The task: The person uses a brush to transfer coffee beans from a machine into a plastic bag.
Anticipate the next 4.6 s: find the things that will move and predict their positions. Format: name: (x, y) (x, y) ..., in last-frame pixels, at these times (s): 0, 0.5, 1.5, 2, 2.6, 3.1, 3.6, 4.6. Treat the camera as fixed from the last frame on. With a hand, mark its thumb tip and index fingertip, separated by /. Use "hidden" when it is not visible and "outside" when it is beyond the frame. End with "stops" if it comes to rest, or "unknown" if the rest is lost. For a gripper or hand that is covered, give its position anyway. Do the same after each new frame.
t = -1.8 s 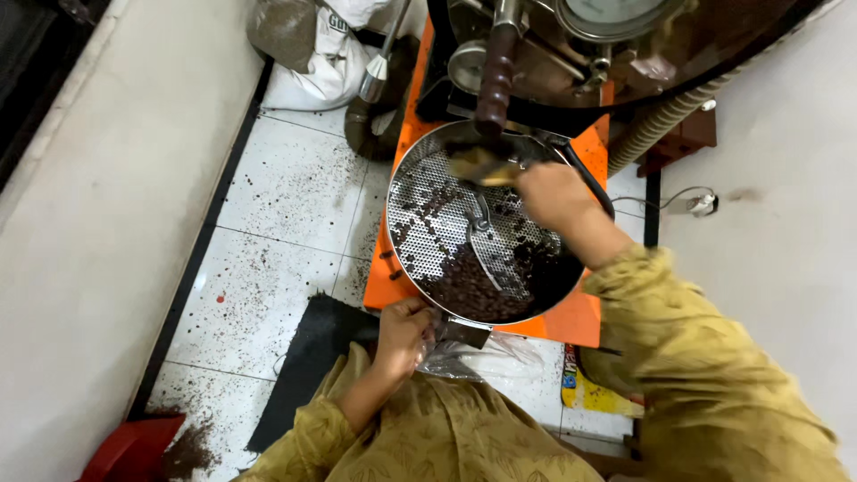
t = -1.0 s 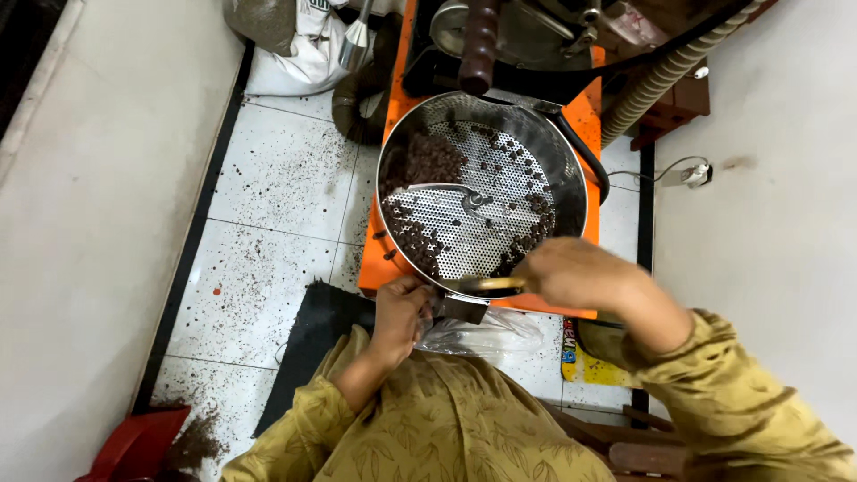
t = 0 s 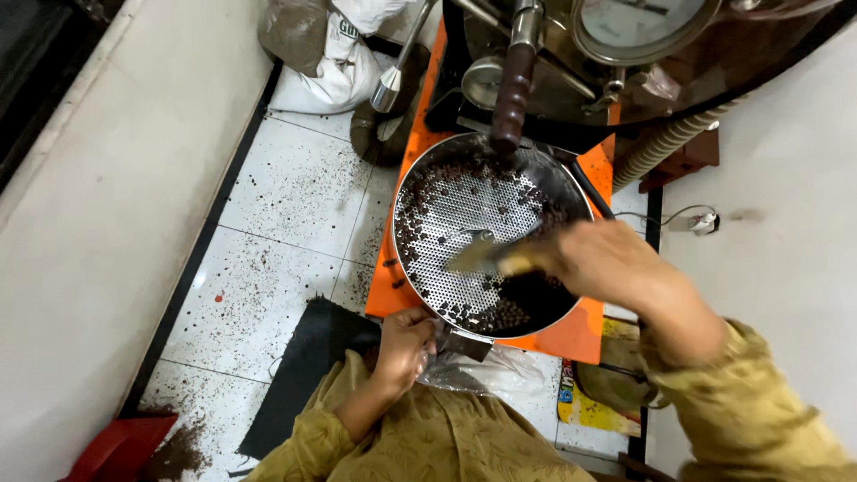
wooden-handled brush: (498, 257) (541, 247) (541, 247) (468, 281) (445, 255) (462, 275) (534, 232) (510, 311)
right hand: (546, 272)/(530, 274) (589, 263)/(591, 272) (574, 277)/(576, 280) (524, 301)/(532, 312) (494, 265)/(504, 275) (512, 274)/(495, 274) (574, 256)/(577, 264) (571, 306)/(574, 325)

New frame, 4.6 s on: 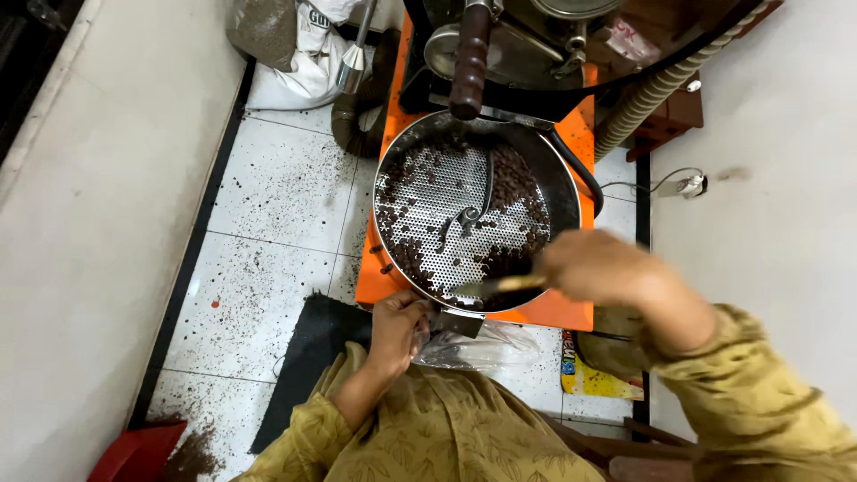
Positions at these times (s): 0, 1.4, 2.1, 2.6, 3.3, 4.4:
wooden-handled brush: (498, 285) (445, 236) (508, 275) (479, 285) (429, 212) (471, 287)
right hand: (558, 274)/(562, 293) (494, 238)/(493, 238) (555, 275)/(565, 292) (533, 288)/(545, 298) (476, 211)/(461, 208) (524, 303)/(525, 312)

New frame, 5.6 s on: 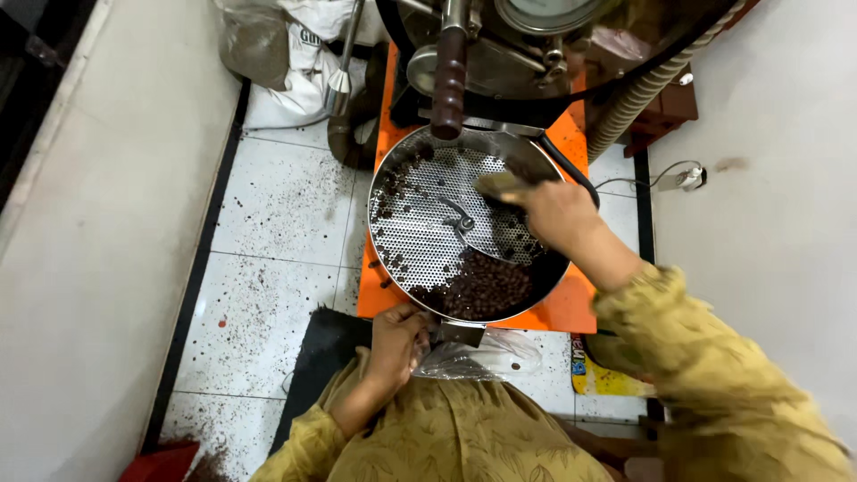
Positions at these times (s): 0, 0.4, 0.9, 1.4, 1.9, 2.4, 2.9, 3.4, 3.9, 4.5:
wooden-handled brush: (503, 189) (473, 240) (474, 175) (485, 298) (460, 276) (483, 296) (429, 274) (427, 171) (496, 291) (471, 299)
right hand: (538, 208)/(517, 202) (534, 252)/(539, 259) (519, 187)/(520, 190) (539, 288)/(548, 311) (507, 271)/(518, 291) (545, 277)/(546, 296) (474, 290)/(475, 293) (480, 182)/(484, 184) (537, 287)/(545, 303) (513, 303)/(526, 313)

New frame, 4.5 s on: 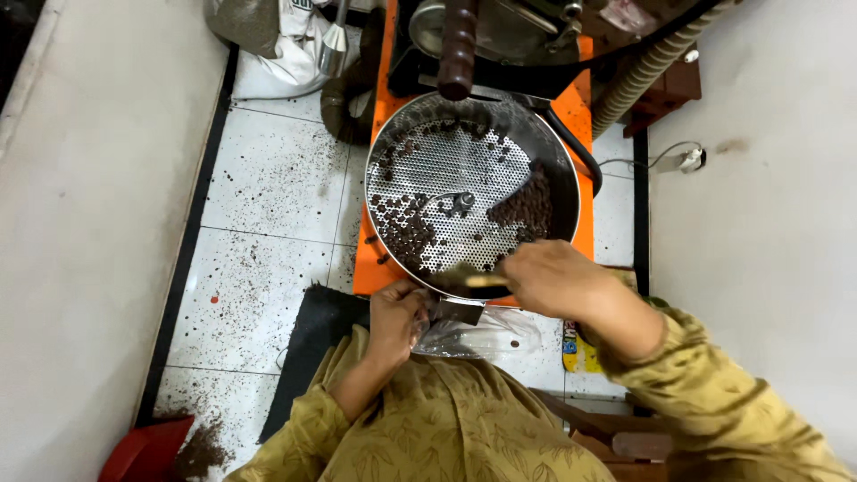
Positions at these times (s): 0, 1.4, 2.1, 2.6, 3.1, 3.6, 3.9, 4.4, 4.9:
wooden-handled brush: (471, 278) (499, 165) (466, 282) (467, 267) (414, 219) (522, 194) (488, 179) (503, 244) (473, 277)
right hand: (514, 283)/(526, 293) (542, 185)/(542, 188) (508, 277)/(522, 291) (508, 267)/(525, 270) (456, 233)/(450, 233) (566, 211)/(567, 218) (547, 203)/(545, 207) (551, 257)/(557, 265) (504, 270)/(518, 275)

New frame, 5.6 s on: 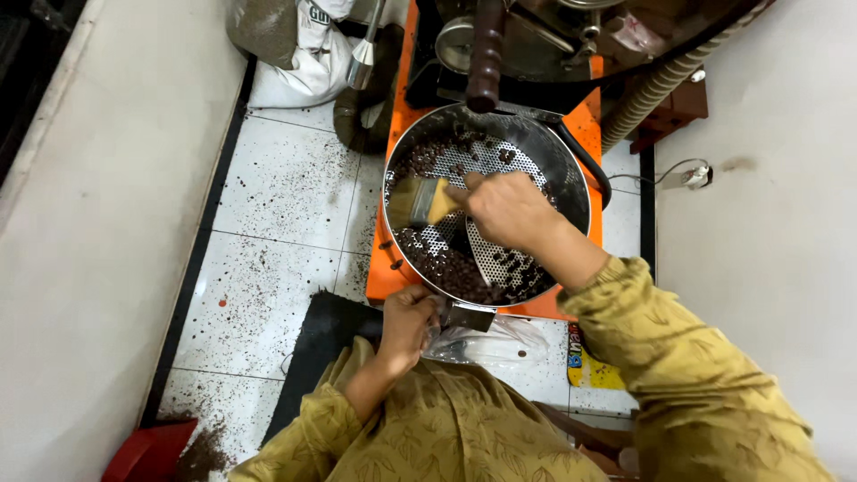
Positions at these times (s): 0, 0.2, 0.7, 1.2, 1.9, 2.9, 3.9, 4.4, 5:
wooden-handled brush: (426, 201) (434, 168) (497, 154) (519, 226) (483, 290) (454, 164) (487, 290) (443, 240) (423, 210)
right hand: (475, 204)/(451, 194) (482, 177)/(461, 169) (547, 183)/(549, 180) (569, 242)/(575, 249) (520, 283)/(532, 288) (503, 168)/(498, 169) (532, 285)/(540, 295) (498, 258)/(507, 268) (468, 204)/(446, 199)

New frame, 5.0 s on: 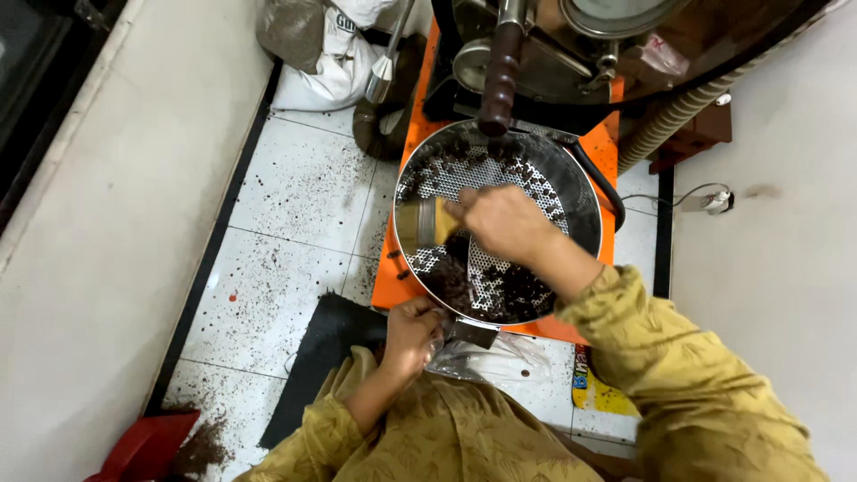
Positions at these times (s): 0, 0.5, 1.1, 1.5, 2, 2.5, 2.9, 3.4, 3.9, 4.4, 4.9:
wooden-handled brush: (430, 222) (542, 217) (520, 284) (493, 278) (468, 278) (456, 260) (507, 170) (508, 270) (484, 288) (478, 297) (508, 302)
right hand: (475, 219)/(454, 213) (586, 237)/(587, 244) (583, 273)/(586, 300) (560, 270)/(555, 299) (524, 289)/(528, 301) (512, 271)/(522, 278) (549, 195)/(550, 198) (563, 280)/(566, 296) (535, 283)/(551, 305) (527, 295)/(539, 306) (562, 294)/(559, 302)

